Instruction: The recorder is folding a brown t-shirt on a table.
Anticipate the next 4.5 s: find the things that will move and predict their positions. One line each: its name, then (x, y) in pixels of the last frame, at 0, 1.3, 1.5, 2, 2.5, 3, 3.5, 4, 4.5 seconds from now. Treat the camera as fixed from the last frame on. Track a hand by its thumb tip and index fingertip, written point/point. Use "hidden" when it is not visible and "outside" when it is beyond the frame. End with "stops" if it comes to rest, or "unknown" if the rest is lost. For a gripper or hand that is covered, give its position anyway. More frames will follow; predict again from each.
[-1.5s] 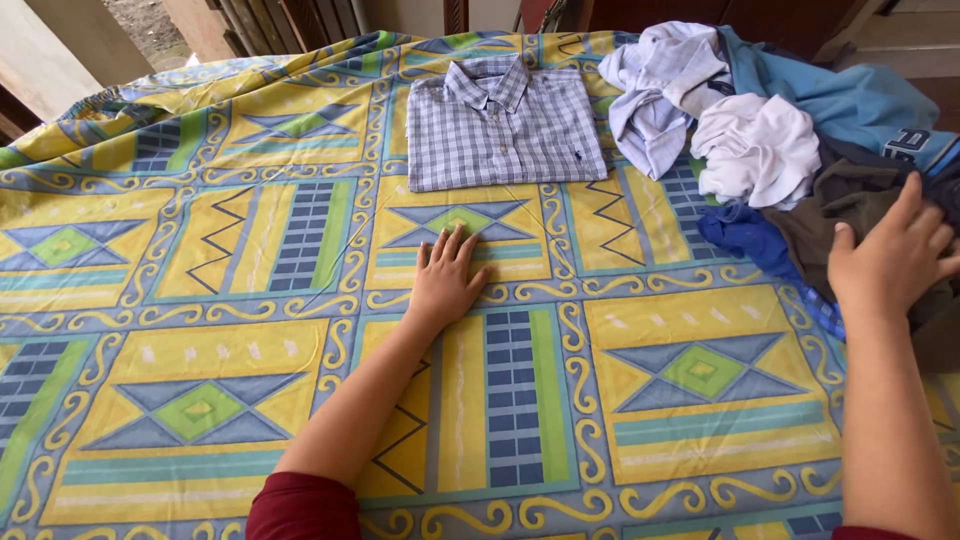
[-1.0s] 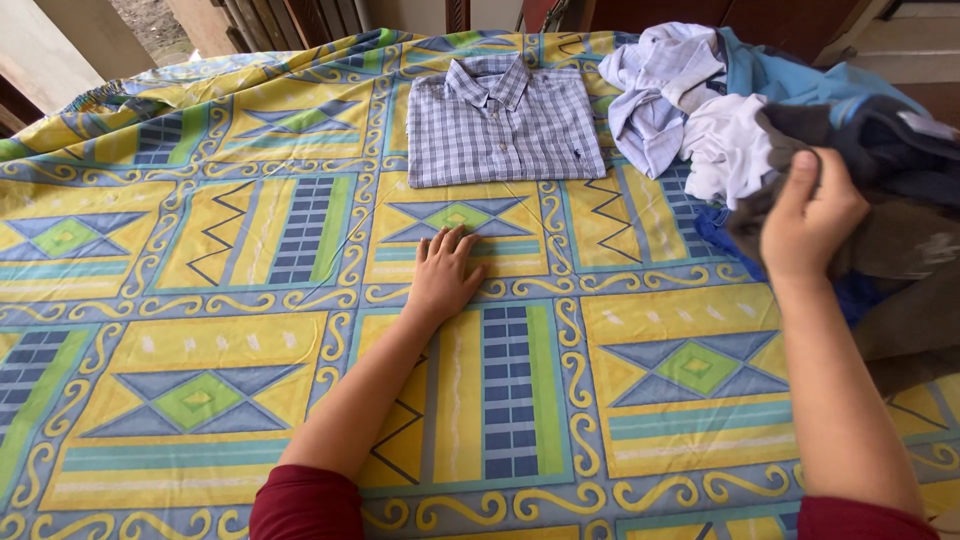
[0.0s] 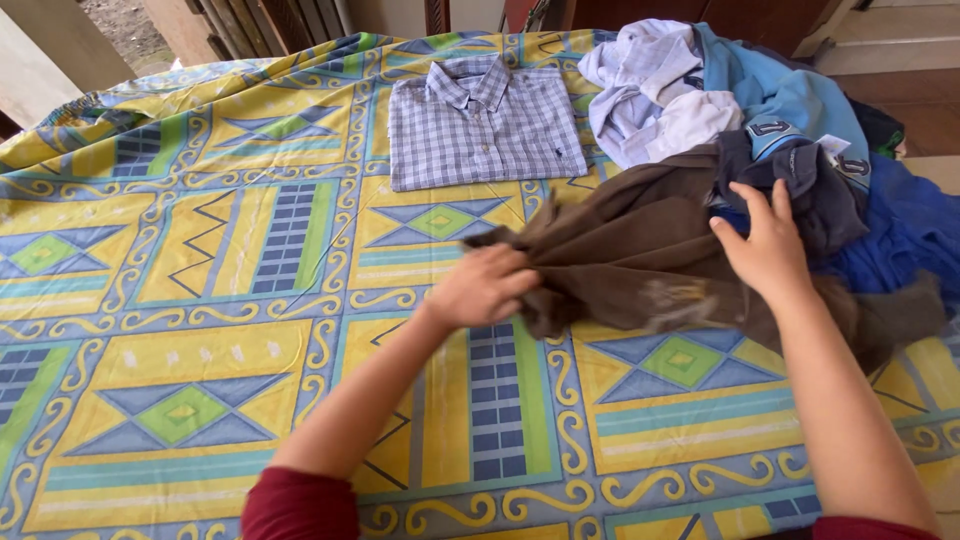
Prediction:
brown t-shirt: (675, 255) (466, 350) (470, 349) (460, 350) (468, 347) (483, 324) (488, 368) (486, 353) (540, 289)
left hand: (520, 294)/(530, 277) (364, 290)/(325, 343) (395, 260)/(380, 229) (463, 276)/(454, 284) (395, 275)/(390, 231) (410, 295)/(395, 255) (376, 377)/(404, 315) (347, 329)/(393, 313) (231, 291)/(269, 270)
right hand: (718, 226)/(736, 187) (641, 352)/(615, 327) (603, 337)/(585, 299) (633, 360)/(611, 386) (622, 313)/(642, 289) (648, 257)/(638, 221) (583, 294)/(574, 286) (510, 273)/(505, 263) (764, 213)/(761, 207)

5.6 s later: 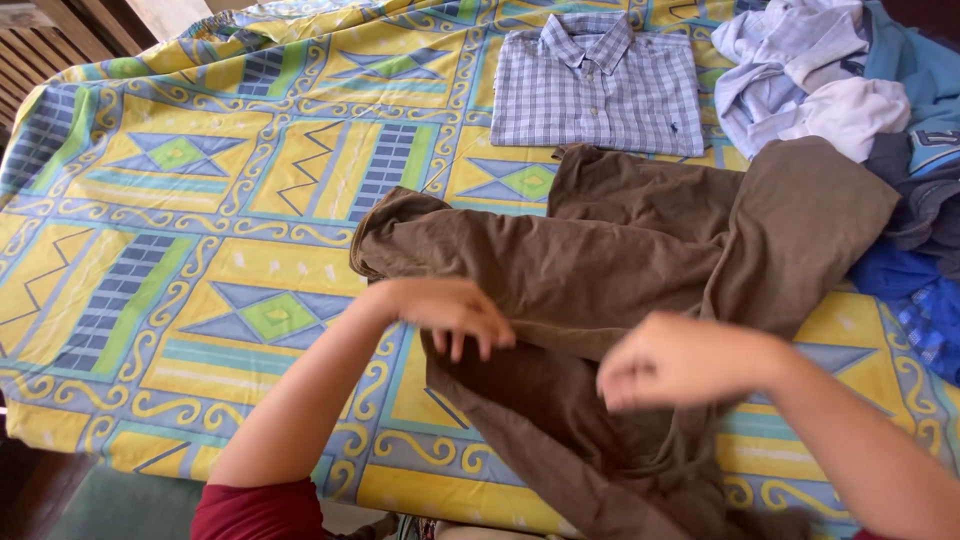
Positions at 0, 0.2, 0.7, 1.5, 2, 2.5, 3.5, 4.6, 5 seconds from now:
brown t-shirt: (615, 307) (615, 307) (587, 300) (595, 256) (590, 257) (589, 257) (593, 273) (561, 249) (542, 259)
left hand: (495, 337)/(501, 344) (444, 216)/(434, 186) (383, 151)/(362, 135) (504, 226)/(496, 195) (501, 219)/(494, 193) (501, 219)/(494, 193) (476, 261)/(453, 218) (352, 225)/(362, 201) (356, 226)/(325, 229)
right hand: (612, 402)/(619, 408) (617, 200)/(611, 184) (691, 140)/(710, 111) (637, 230)/(640, 198) (642, 222)/(644, 201) (647, 219)/(650, 203) (648, 232)/(648, 213) (552, 332)/(545, 329) (640, 293)/(645, 247)

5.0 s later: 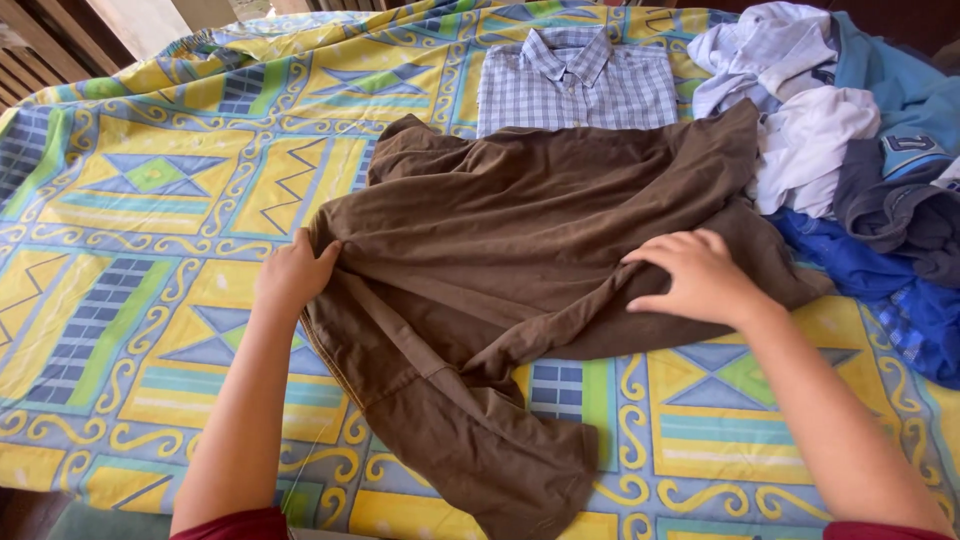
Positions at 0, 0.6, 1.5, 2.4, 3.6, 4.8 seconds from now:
brown t-shirt: (533, 278) (516, 267) (505, 239) (512, 248) (541, 290) (546, 311)
left hand: (341, 245)/(308, 249) (310, 205)/(294, 181) (576, 313)/(571, 286) (551, 369)/(537, 333) (444, 369)/(430, 377) (401, 169)/(384, 152)
right hand: (627, 307)/(631, 262) (712, 386)/(691, 349) (708, 282)/(712, 269) (703, 282)/(711, 264) (741, 369)/(751, 349) (672, 197)/(689, 176)

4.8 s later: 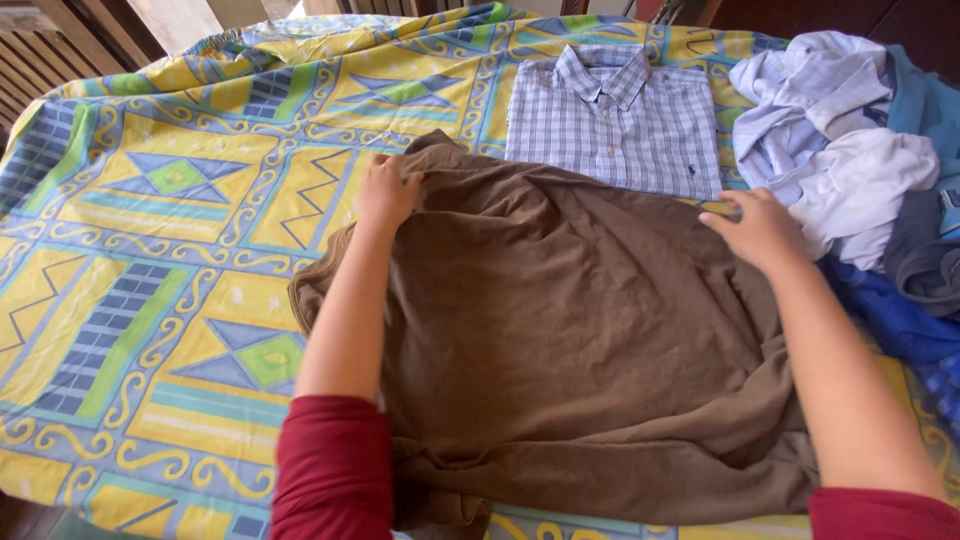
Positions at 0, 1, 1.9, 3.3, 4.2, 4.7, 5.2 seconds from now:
brown t-shirt: (562, 330) (560, 316) (540, 316) (541, 307) (554, 316) (549, 335) (543, 318)
left hand: (419, 176)/(402, 157) (515, 167)/(497, 120) (358, 217)/(341, 241) (411, 254)/(406, 221) (345, 289)/(318, 263) (432, 514)/(443, 469) (575, 478)/(599, 396)
right hand: (704, 216)/(723, 195) (647, 200)/(645, 176) (629, 190)/(634, 167) (597, 279)/(596, 234) (689, 295)/(670, 264) outside/(698, 534) (818, 367)/(841, 366)

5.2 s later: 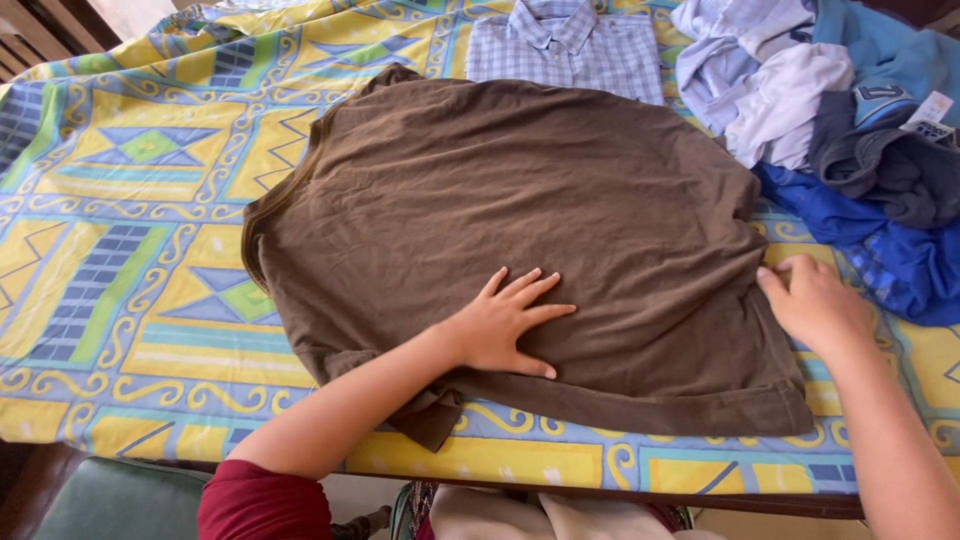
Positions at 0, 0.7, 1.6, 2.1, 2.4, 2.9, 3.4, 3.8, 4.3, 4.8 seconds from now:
brown t-shirt: (518, 247) (523, 248) (533, 260) (535, 257) (543, 248) (534, 242) (523, 251) (526, 254) (537, 258) (525, 266)
left hand: (550, 376)/(569, 305) (554, 385)/(577, 308) (562, 389)/(579, 317) (408, 294)/(384, 238) (327, 287)/(287, 304) (294, 286)/(265, 279) (367, 302)/(354, 265) (466, 368)/(468, 300) (371, 183)/(351, 154) (388, 90)/(377, 76)
right hand: (767, 271)/(789, 271) (791, 334)/(801, 296) (776, 193)/(800, 147) (603, 268)/(601, 228) (523, 282)/(514, 240) (490, 375)/(469, 331) (507, 385)/(484, 341) (667, 287)/(669, 252) (704, 156)/(701, 140) (666, 150)/(680, 121)

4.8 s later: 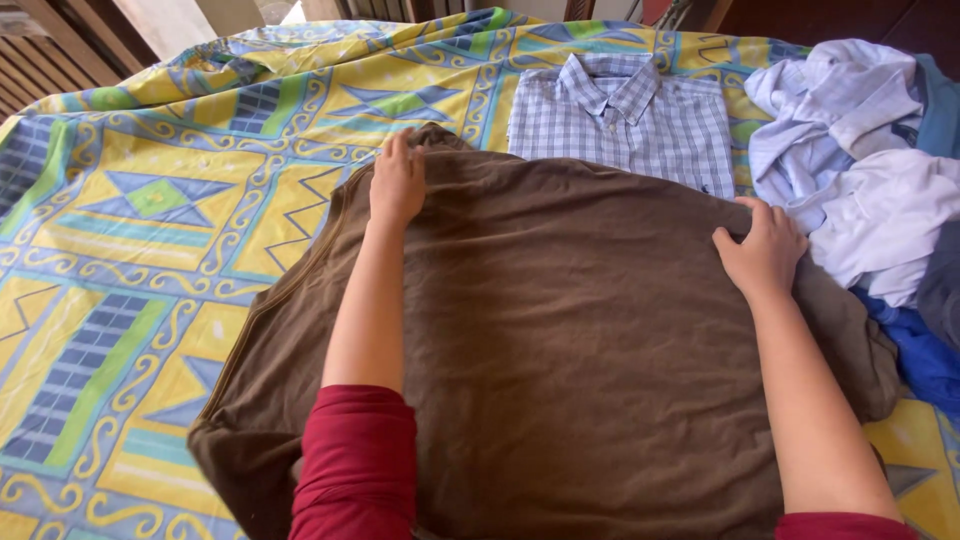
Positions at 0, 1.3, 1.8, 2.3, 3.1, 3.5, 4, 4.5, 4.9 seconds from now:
brown t-shirt: (555, 345) (557, 343) (570, 330) (556, 323) (556, 340) (554, 336) (552, 349) (555, 357) (569, 350)
left hand: (421, 148)/(410, 131) (418, 163)/(407, 161) (391, 138)/(378, 132) (469, 220)/(467, 187) (378, 237)/(348, 207) (541, 417)/(560, 359) outside outside (680, 529)/(669, 499)
right hand: (721, 231)/(739, 201) (773, 225)/(774, 214) (809, 186)/(822, 164) (625, 272)/(622, 235) (698, 238)/(703, 214) (837, 305)/(847, 305) (812, 340)/(836, 331) (810, 320)/(832, 307) (786, 310)/(840, 263)

